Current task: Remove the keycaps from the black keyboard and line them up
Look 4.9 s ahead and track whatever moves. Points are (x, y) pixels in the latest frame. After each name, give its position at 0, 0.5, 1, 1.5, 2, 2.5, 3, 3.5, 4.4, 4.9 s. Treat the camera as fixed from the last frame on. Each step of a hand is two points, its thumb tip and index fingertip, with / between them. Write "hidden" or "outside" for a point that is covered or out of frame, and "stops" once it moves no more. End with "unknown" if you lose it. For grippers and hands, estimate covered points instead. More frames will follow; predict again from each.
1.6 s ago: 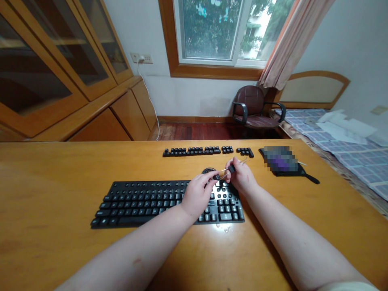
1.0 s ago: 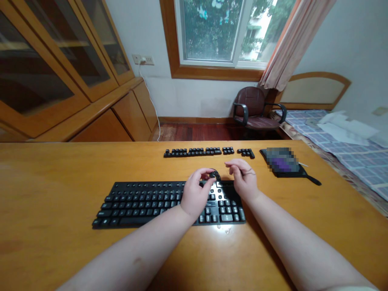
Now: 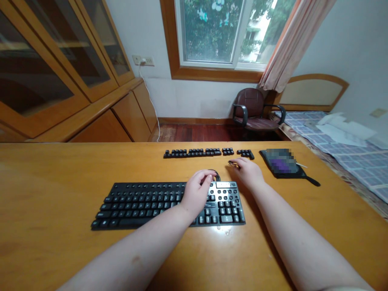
black keycap: (231, 162) (230, 165) (235, 161) (238, 160) (238, 160) (238, 158) (239, 157) stops
right hand: (232, 165)/(230, 162) (231, 168)/(231, 167) (234, 165)/(235, 163) (239, 163)/(239, 163) (238, 163)/(240, 162) (239, 163)/(239, 159) (238, 163)/(240, 156) (239, 163)/(241, 156) stops

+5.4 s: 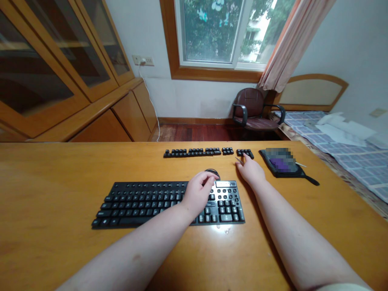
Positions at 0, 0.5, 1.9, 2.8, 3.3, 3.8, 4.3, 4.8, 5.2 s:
metal tweezers: (240, 161) (239, 161) (242, 184) (228, 185) (225, 190) (232, 186) (227, 186) (223, 198) (227, 188)
left hand: (213, 178)/(218, 179) (213, 178)/(218, 180) (230, 211)/(231, 189) (213, 179)/(218, 180) (214, 181)/(219, 182) (210, 177)/(216, 179) (208, 175)/(214, 177) (208, 176)/(213, 177) (215, 189)/(221, 187)
right hand: (237, 162)/(244, 155) (235, 162)/(241, 154) (238, 186)/(234, 189) (224, 188)/(222, 194) (219, 194)/(217, 199) (221, 187)/(220, 187) (219, 191)/(218, 194) (217, 201)/(213, 199) (220, 194)/(217, 194)

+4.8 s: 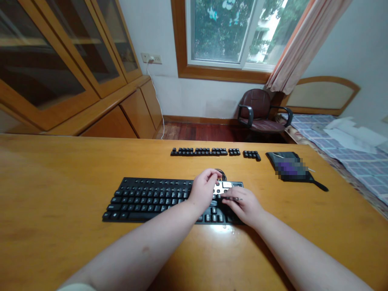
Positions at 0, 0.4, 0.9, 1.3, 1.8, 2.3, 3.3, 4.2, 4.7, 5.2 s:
black keyboard: (179, 201) (182, 201) (187, 199) stops
metal tweezers: (230, 198) (234, 189) (238, 182) (249, 183) (250, 183) (251, 178) (245, 181) (257, 171) (248, 182) (243, 182)
left hand: (215, 175)/(221, 177) (222, 189)/(228, 188) (230, 199)/(230, 194) (230, 193)/(233, 186) (231, 190)/(232, 183) (227, 185)/(233, 183) (225, 184)/(230, 185) (224, 186)/(229, 184) (227, 186)/(231, 184) (228, 189)/(230, 187)
right hand: (224, 201)/(220, 199) (228, 194)/(224, 194) (233, 187)/(231, 191) (239, 186)/(234, 185) (242, 185)/(235, 185) (243, 180)/(236, 184) (241, 185)/(234, 183) (250, 173)/(246, 170) (235, 186)/(234, 182) (232, 187)/(230, 181)

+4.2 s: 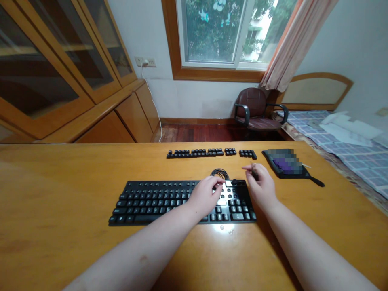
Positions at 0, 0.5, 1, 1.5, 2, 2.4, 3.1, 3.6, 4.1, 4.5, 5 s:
metal tweezers: (252, 171) (243, 182) (240, 182) (239, 184) (237, 161) (237, 162) (237, 161) (237, 160) (237, 160) (253, 150) (254, 148)
black keycap: (223, 183) (226, 183) (227, 184) (229, 181) (237, 158) stops
right hand: (246, 173)/(242, 170) (231, 187)/(231, 182) (228, 187)/(227, 182) (232, 185)/(229, 180) (236, 162)/(237, 159) (237, 162)/(238, 159) (237, 162)/(238, 156) (237, 162)/(238, 154) (236, 162)/(238, 155) (252, 154)/(246, 153) (249, 153)/(251, 147)

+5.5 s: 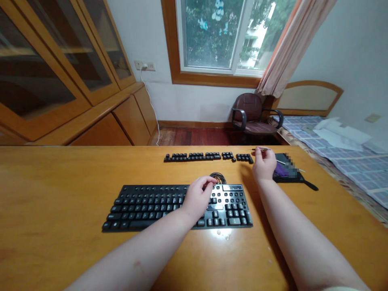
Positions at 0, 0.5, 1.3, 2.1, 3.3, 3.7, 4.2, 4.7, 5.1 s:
metal tweezers: (260, 150) (248, 146) (247, 147) (256, 147) (249, 146) (249, 146) (256, 146) (255, 145) (244, 147)
right hand: (257, 149)/(256, 148) (247, 145)/(247, 145) (246, 146)/(245, 147) (256, 145)/(255, 145) (248, 146)/(247, 145) (248, 146)/(247, 146) (256, 145)/(254, 146) (255, 145)/(253, 144) (243, 151)/(240, 149)

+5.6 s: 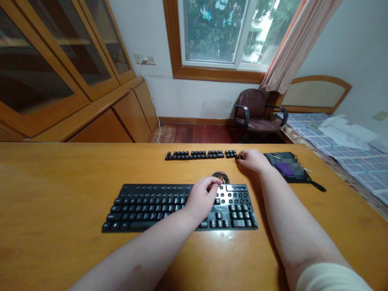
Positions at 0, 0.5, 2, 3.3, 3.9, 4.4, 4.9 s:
metal tweezers: hidden hidden (241, 146) (235, 182) (228, 183) (227, 188) (238, 180)
left hand: (217, 184)/(222, 185) (217, 185)/(222, 185) (216, 185)/(222, 185) (214, 183)/(221, 182) (215, 184)/(221, 183) (215, 184)/(222, 183) (209, 191)/(220, 185)
right hand: (239, 160)/(239, 159) (239, 158)/(239, 159) (240, 147)/(239, 149) (238, 179)/(231, 187) (225, 186)/(223, 192) (221, 194)/(221, 198) (232, 181)/(230, 188)

